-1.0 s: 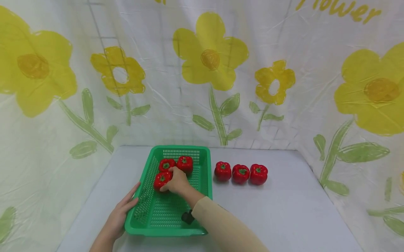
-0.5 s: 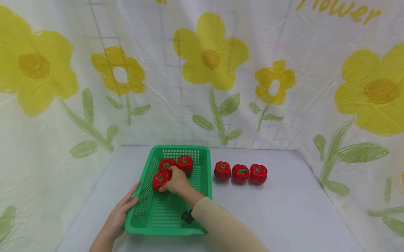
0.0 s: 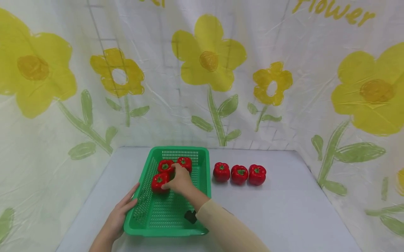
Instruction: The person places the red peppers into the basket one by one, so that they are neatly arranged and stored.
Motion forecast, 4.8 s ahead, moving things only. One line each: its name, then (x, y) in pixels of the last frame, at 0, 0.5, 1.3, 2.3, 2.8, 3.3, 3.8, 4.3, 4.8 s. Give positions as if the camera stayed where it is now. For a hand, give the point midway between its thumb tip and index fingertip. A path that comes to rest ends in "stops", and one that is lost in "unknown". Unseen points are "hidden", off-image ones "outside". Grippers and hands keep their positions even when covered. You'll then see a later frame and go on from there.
right hand: (164, 175) (170, 168) (190, 161) (223, 159) (238, 161) (249, 163) (254, 168) (256, 171) (258, 173)

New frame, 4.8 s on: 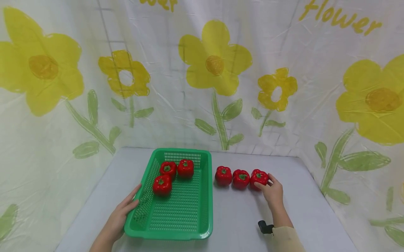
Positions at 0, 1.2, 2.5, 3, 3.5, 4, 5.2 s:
red bell pepper: (259, 179) (258, 168) (224, 168) (213, 172) (203, 169) (190, 169) (183, 180)
right hand: (261, 178) (260, 165) (223, 165) (210, 170) (200, 167) (190, 167) (181, 180)

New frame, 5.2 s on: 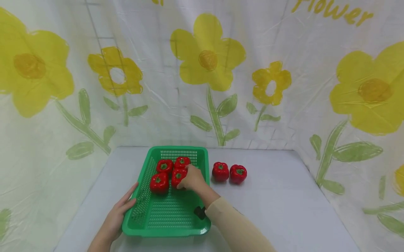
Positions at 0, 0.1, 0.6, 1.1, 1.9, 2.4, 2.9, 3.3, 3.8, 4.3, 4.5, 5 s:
right hand: (178, 178) (178, 179) (177, 181) (178, 175) (197, 160) (213, 159) (231, 159) (237, 167) (238, 172) (239, 174) (238, 174) (242, 168)

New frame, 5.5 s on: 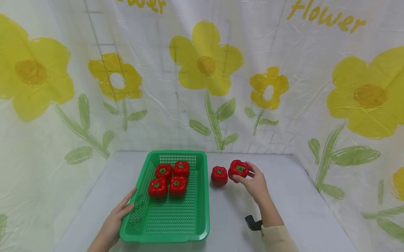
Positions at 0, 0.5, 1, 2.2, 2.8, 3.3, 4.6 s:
red bell pepper: (239, 171) (228, 172) (216, 177) (182, 194) (160, 210) (152, 214) (155, 215)
right hand: (238, 168) (226, 171) (215, 175) (178, 193) (157, 209) (149, 215) (156, 213)

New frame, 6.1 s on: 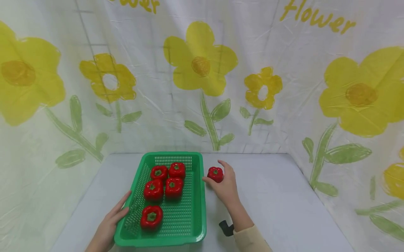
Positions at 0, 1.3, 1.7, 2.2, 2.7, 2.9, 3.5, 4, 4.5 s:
red bell pepper: (215, 176) (216, 178) (219, 176) (218, 169) (212, 168) (207, 170) (191, 182) (180, 198) (175, 209)
right hand: (208, 168) (215, 175) (218, 173) (218, 165) (210, 165) (205, 168) (188, 180) (175, 195) (171, 208)

